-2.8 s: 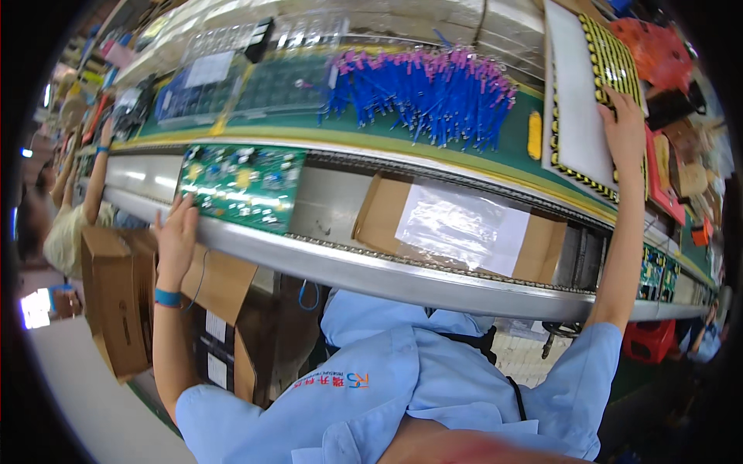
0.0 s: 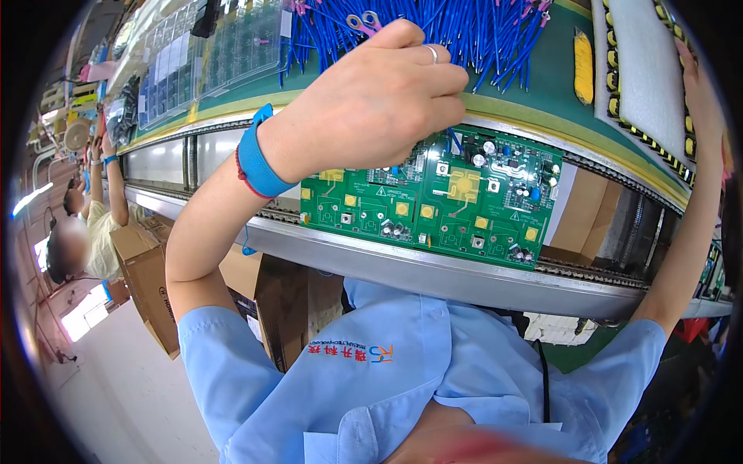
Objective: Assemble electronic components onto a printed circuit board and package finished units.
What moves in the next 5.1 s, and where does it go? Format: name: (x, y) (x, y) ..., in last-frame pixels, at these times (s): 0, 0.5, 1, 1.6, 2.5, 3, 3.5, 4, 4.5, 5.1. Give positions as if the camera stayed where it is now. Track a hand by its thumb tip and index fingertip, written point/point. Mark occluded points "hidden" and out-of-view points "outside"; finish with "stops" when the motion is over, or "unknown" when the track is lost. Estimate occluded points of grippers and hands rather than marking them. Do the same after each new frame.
blue wire with ring terminal: (418, 81) (395, 105) (386, 115) (375, 118) stops
blue wire with ring terminal: (404, 79) (379, 106) (396, 138) (346, 166) (252, 139) (256, 140) (250, 133) stops
yellow and black transformer: hidden hidden hidden (522, 167) (503, 178) hidden hidden hidden (504, 171) (504, 171)
yellow and black transformer: hidden hidden hidden (534, 177) (474, 180) (428, 185) (366, 166) (358, 165) stops
left hand: (410, 125)/(431, 119) (393, 153)/(405, 140) (391, 160)/(418, 139) (355, 173)/(372, 102) (257, 153)/(255, 163) (262, 156)/(257, 170) (208, 182)/(199, 140) (230, 145)/(215, 124) (237, 147)/(222, 133) (139, 134)/(126, 124)

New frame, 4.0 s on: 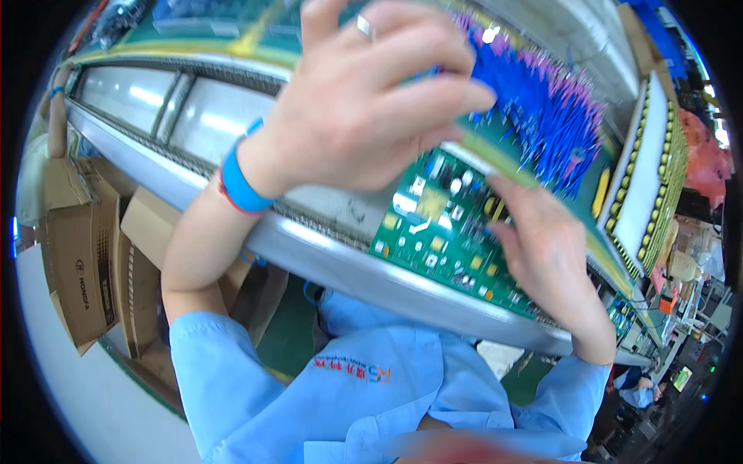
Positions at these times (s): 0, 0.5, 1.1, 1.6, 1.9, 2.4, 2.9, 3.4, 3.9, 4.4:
black relay: hidden hidden hidden outside (631, 197) (531, 297) (504, 292) stops
black relay: hidden hidden hidden outside (653, 219) (553, 324) (554, 316) (554, 308) (559, 314) (530, 302)
black relay: hidden hidden hidden outside outside outside (358, 79) (452, 258) (444, 270) (445, 262)
black relay: hidden hidden hidden outside hidden hidden hidden (436, 272) stops
left hand: (462, 126)/(487, 102) (448, 128)/(475, 111) outside outside outside outside (417, 56)/(430, 4) (434, 271)/(477, 247) (428, 282)/(476, 262) (421, 300)/(475, 222)
right hand: (506, 224)/(503, 183) outside outside outside (634, 229)/(626, 161) (531, 318)/(553, 277) (502, 308)/(512, 273) (530, 317)/(546, 295) (542, 327)/(559, 296) (523, 314)/(541, 283)

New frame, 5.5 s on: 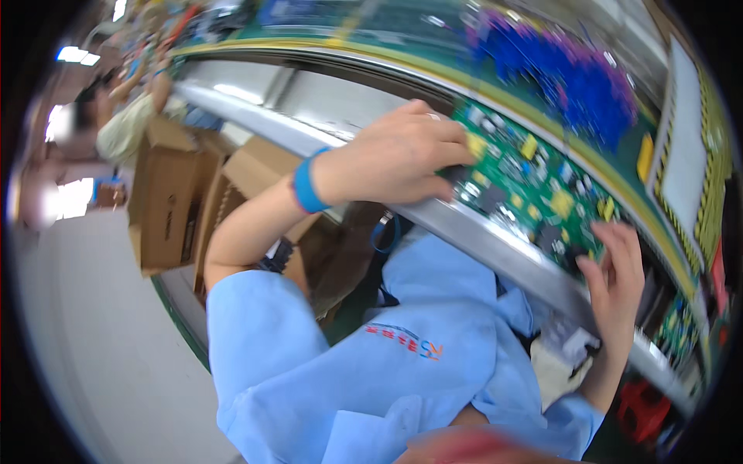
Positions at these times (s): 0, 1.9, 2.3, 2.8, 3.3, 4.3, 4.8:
green circuit board: (532, 188) hidden hidden hidden hidden (650, 301) (656, 306)
left hand: (443, 189)/(463, 162) (539, 206)/(543, 206) (539, 207)/(542, 206) (535, 208)/(539, 208) (533, 207)/(536, 205) (518, 210)/(520, 208) (518, 207)/(523, 206)
right hand: (586, 263)/(598, 231) (594, 246)/(596, 232) (598, 249)/(603, 233) (598, 251)/(603, 237) (612, 260)/(619, 251) (623, 293)/(625, 294) (631, 301)/(635, 303)

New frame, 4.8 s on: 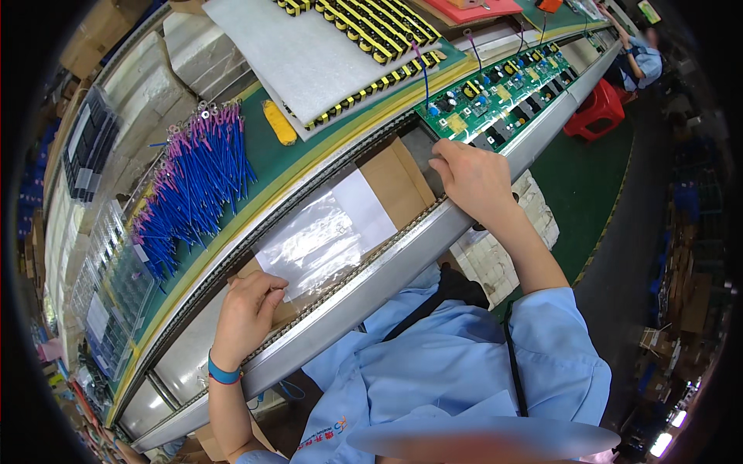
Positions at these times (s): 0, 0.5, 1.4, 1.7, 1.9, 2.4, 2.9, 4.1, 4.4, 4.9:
green circuit board: (464, 116) (479, 107) hidden hidden hidden hidden hidden (504, 91) stops
clear plastic lid with label: (104, 325) (104, 325) (104, 325) (104, 325) (104, 325) (104, 325) (111, 318) hidden (167, 147) (535, 189)
empty clear plastic tray: (126, 289) (126, 289) (126, 289) (126, 289) (126, 289) (126, 289) (126, 289) (75, 387) (271, 250) (517, 198)
right hand: (437, 163)/(442, 156) (450, 148)/(455, 141) (336, 219)/(329, 208) (360, 214)/(358, 201) (375, 224)/(374, 211) (374, 229)/(373, 217) (372, 230)/(372, 219) (305, 267)/(285, 250) (393, 337)/(341, 151) (557, 213)/(558, 211)

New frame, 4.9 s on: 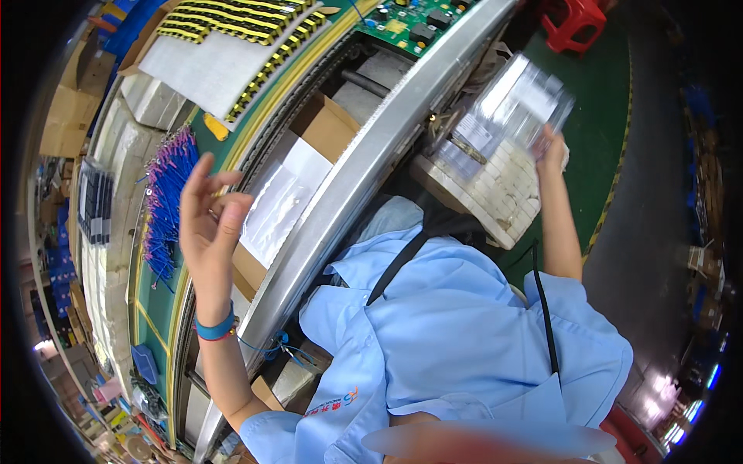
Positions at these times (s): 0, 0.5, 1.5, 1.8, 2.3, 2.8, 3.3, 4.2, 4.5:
clear plastic lid with label: (517, 107) (488, 140) hidden hidden hidden hidden hidden hidden hidden
empty clear plastic tray: (502, 122) (494, 144) hidden hidden hidden hidden hidden hidden hidden
tray of black relays: (93, 202) (93, 202) (93, 202) (92, 204) (95, 208) (117, 287) (142, 305) (148, 291) (147, 284)
clear plastic lid with label: (81, 211) (81, 211) (81, 211) (82, 211) (85, 210) (106, 289) (131, 302) (136, 272) (121, 297)
left hand: (238, 200)/(210, 158) (243, 243)/(227, 206) (162, 258)/(161, 245) (147, 271)/(144, 257) (128, 301)/(124, 290) (123, 325)/(128, 309) (139, 330)/(138, 322) (139, 307)/(140, 304) (122, 323)/(115, 318)
right hand: (545, 124)/(546, 122) (504, 146)/(518, 142) (101, 159)/(112, 143) (97, 165)/(110, 154) (99, 185)/(105, 179) (121, 266)/(123, 259) (155, 297)/(154, 293) (132, 283)/(136, 264) (108, 299)/(100, 274)

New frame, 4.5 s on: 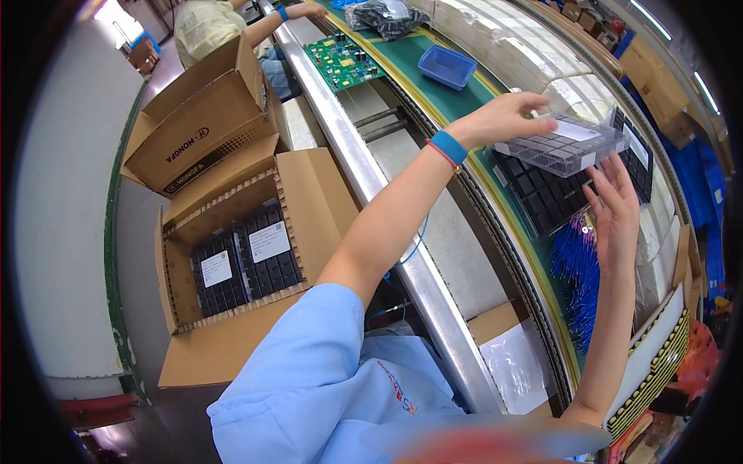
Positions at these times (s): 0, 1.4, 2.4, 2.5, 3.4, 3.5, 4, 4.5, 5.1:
clear plastic lid with label: (563, 139) (495, 86) stops
tray of black relays: (633, 153) (633, 153) (621, 149) (623, 149) (627, 155) (627, 156) (625, 153) (603, 156) (565, 168)
clear plastic lid with label: (636, 145) (636, 145) (631, 143) (634, 143) (640, 151) (640, 151) (637, 148) (620, 150) (584, 161)
left hand: (552, 132)/(545, 101) (541, 135)/(548, 95) (541, 142)/(542, 112) (543, 139)/(541, 110) (556, 116)/(550, 110) (555, 115)/(551, 109) (563, 117)/(556, 108) (556, 105)/(546, 103) (524, 154)/(534, 132)
right hand: (601, 172)/(608, 154) (648, 198)/(641, 202) (634, 162)/(629, 170) (640, 164)/(634, 172) (635, 175)/(628, 183) (634, 175)/(627, 183) (634, 174)/(627, 183) (622, 189)/(614, 191) (571, 222)/(568, 224)

